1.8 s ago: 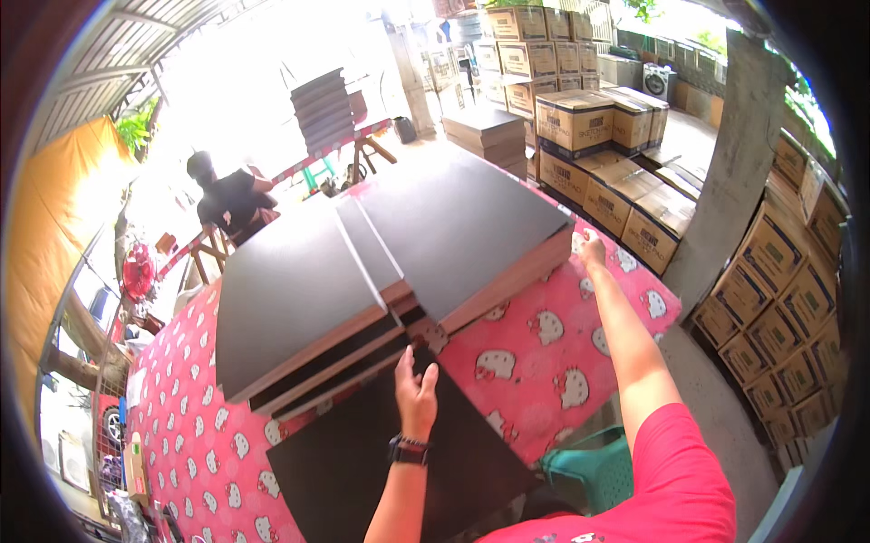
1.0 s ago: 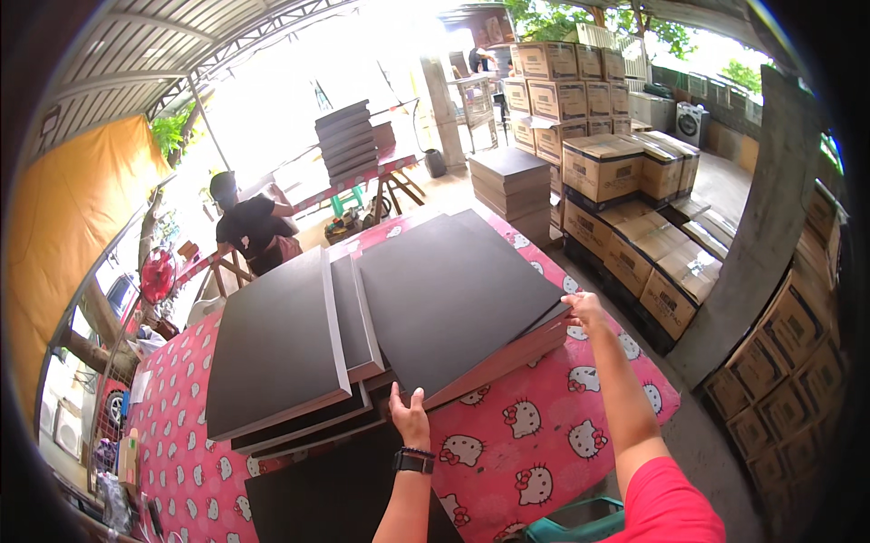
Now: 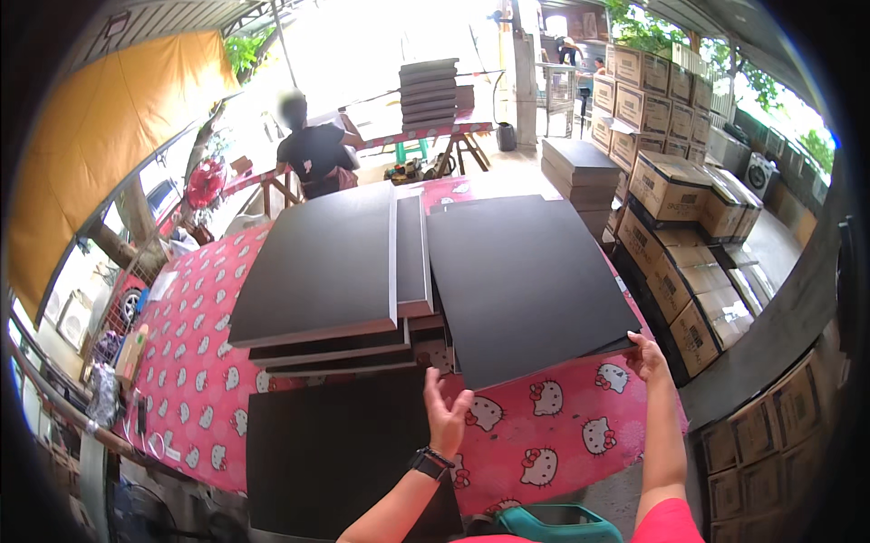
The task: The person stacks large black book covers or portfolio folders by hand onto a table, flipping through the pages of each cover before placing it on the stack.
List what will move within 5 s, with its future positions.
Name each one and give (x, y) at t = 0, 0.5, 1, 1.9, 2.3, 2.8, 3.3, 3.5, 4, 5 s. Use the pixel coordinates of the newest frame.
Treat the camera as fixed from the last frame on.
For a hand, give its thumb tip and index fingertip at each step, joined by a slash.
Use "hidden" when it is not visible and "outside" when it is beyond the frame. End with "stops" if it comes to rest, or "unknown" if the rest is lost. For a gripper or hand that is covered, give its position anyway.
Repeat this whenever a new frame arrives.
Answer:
thick stack of black sheets: (527, 288) (526, 339) (511, 401) (459, 469) (222, 445) (221, 450) (246, 445) (262, 479) (270, 472) (205, 505)
left hand: (466, 390)/(432, 370) (500, 413)/(499, 408) (446, 484)/(451, 477) (344, 513)/(350, 488) (181, 443)/(173, 414) (177, 429)/(180, 408) (172, 429)/(181, 412) (163, 444)/(162, 426) (142, 443)/(150, 423) (201, 435)/(199, 408)
right hand: (630, 331)/(626, 334) (592, 451)/(598, 438) (612, 303)/(630, 287) (756, 370)/(754, 357) (483, 462)/(504, 425) (434, 453)/(441, 411) (405, 483)/(416, 452) (403, 504)/(409, 464) (398, 502)/(388, 458) (390, 505)/(382, 481)

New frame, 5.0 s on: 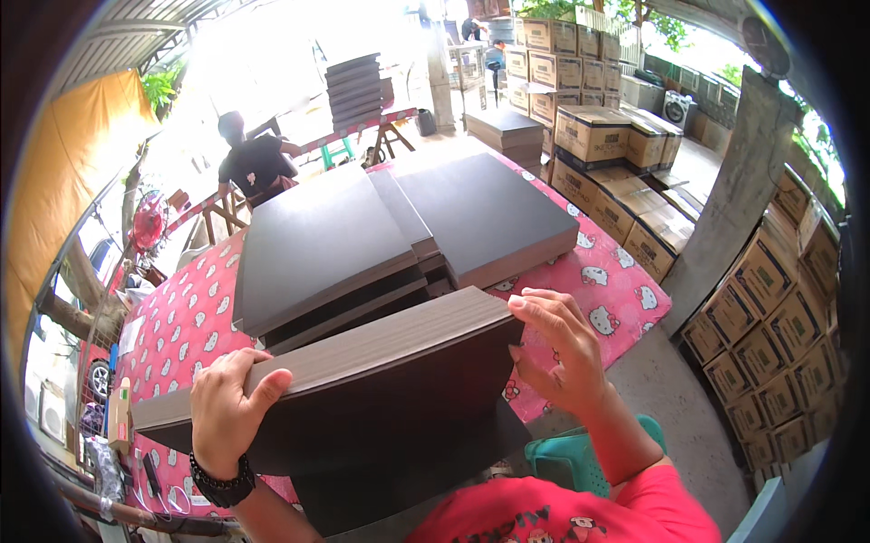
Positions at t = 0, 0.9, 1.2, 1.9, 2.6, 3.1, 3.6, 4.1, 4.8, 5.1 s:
thick stack of black sheets: (367, 400) (361, 396) (359, 401) (363, 405) (407, 366) (422, 357) (412, 367) stops
left hand: (291, 374)/(261, 370) (288, 370)/(251, 363) (289, 374)/(252, 368) (281, 376)/(246, 376) (283, 354)/(256, 364) (276, 362)/(257, 374) (264, 362)/(258, 373) (259, 361)/(253, 371) (271, 360)/(258, 369) (260, 356)/(254, 361)
right hand: (515, 348)/(516, 301) (504, 374)/(520, 301) (521, 378)/(530, 323) (524, 382)/(530, 336) (479, 355)/(494, 324) (469, 350)/(487, 321) (482, 360)/(503, 331) (486, 369)/(504, 338) (497, 384)/(513, 356) (504, 388)/(517, 364)

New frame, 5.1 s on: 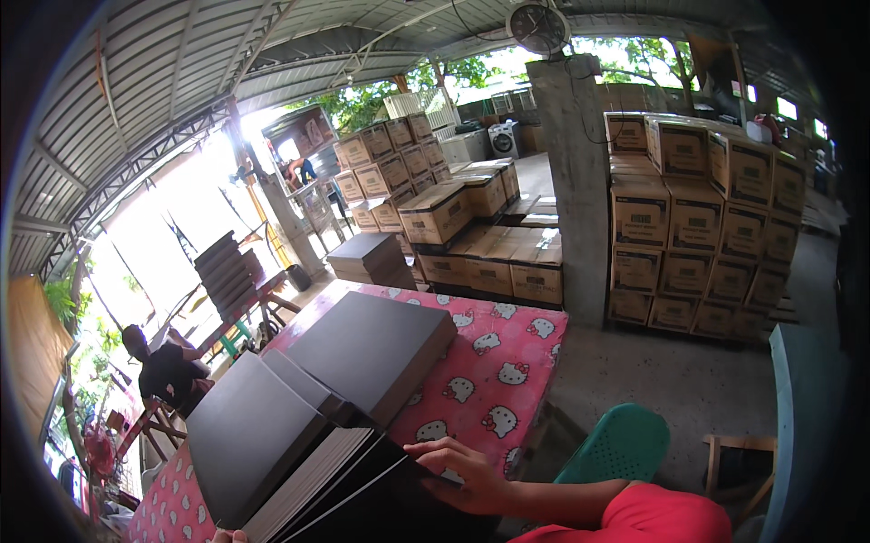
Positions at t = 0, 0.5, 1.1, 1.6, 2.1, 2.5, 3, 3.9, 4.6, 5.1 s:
thick stack of black sheets: (347, 500) (345, 501) (343, 513) (335, 536) (334, 535) (337, 535) (335, 541) (331, 538) stops
left hand: (239, 532)/(240, 539) (247, 531)/(241, 542) (247, 532)/outside (250, 537)/outside (252, 537)/outside (253, 537)/outside stops
right hand: (425, 482)/(419, 462) (420, 481)/(415, 458) (418, 481)/(416, 455) (419, 490)/(404, 431) (427, 490)/(404, 435) (431, 489)/(410, 439) (427, 484)/(397, 428) (426, 476)/(391, 428) (420, 485)/(389, 426) (423, 487)/(394, 433)

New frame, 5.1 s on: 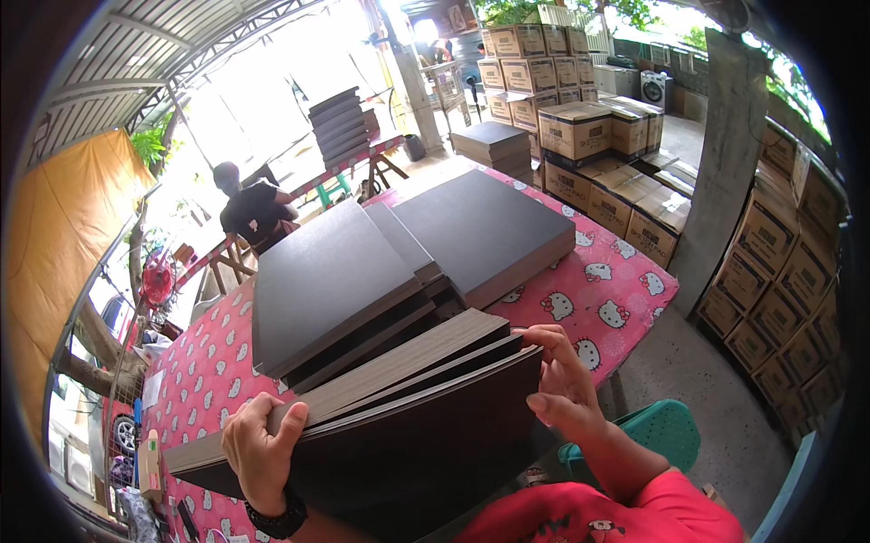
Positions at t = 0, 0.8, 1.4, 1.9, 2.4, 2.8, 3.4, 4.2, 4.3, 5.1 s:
right hand: (532, 400)/(520, 325) (529, 409)/(521, 331) (534, 400)/(512, 320) (541, 395)/(512, 325) (530, 398)/(514, 325) (538, 384)/(505, 317) (547, 374)/(501, 321) (548, 380)/(505, 325) (551, 378)/(501, 320) (543, 378)/(496, 329)

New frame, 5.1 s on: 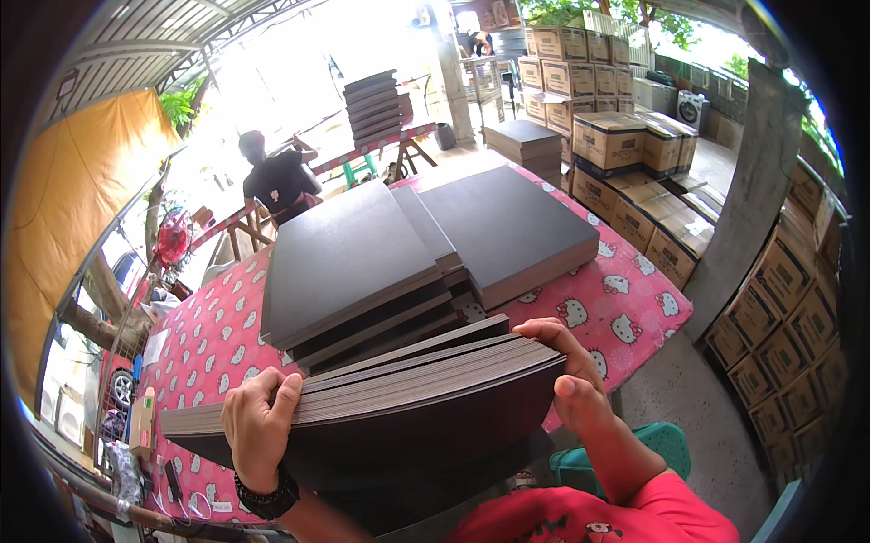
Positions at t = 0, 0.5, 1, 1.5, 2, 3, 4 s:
thick stack of black sheets: (394, 424) (393, 418) (385, 429) (401, 462) (403, 454) (382, 440) (412, 446)
thin bunch of black sheets: hidden hidden (403, 348) (408, 229) (512, 216) (499, 222) (499, 222)
left hand: (293, 374)/(283, 397) (293, 371)/(283, 394) (352, 457)/(308, 379) (342, 479)/(301, 447) (343, 477)/(306, 443) (229, 483)/(210, 476) (297, 479)/(287, 468)
right hand: (560, 383)/(517, 328) (559, 350)/(507, 323) (473, 330)/(481, 298) (586, 206)/(579, 201) (585, 220)/(586, 223) (524, 403)/(520, 374) (526, 406)/(531, 390)

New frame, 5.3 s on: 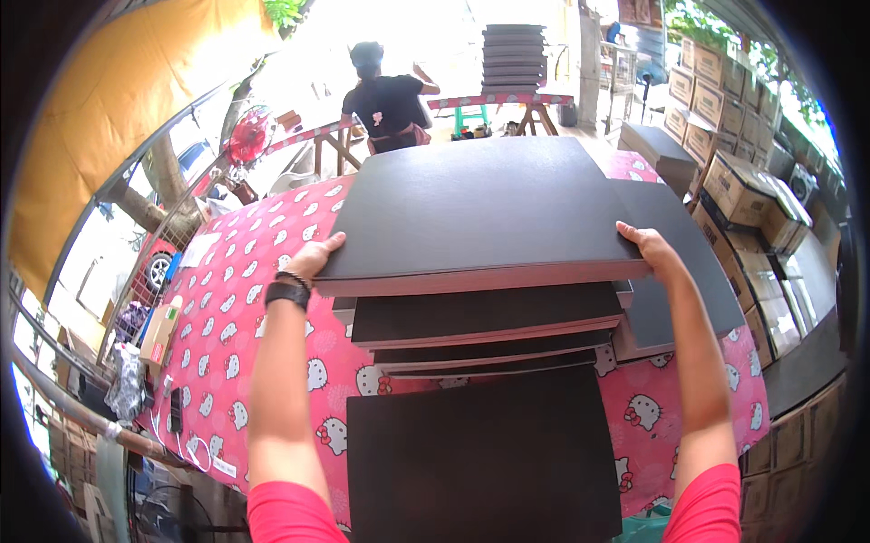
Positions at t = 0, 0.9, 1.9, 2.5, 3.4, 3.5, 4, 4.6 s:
thin bunch of black sheets: (673, 265) (673, 265) (673, 265) (688, 271) (696, 284) (711, 319) (702, 475) (487, 497)
left hand: (344, 233)/(349, 251) (311, 288)/(296, 276) (346, 469)/(320, 453) (611, 343)/(595, 330) (644, 368)/(620, 369) (659, 393)/(656, 388) (639, 496)/(636, 485) (366, 456)/(372, 452)
right hand: (619, 221)/(619, 243) (639, 313)/(656, 286) (612, 456)/(628, 447) (730, 311)/(729, 308) (734, 321)/(733, 324) (740, 367)/(736, 367) (743, 474)/(733, 467) outside

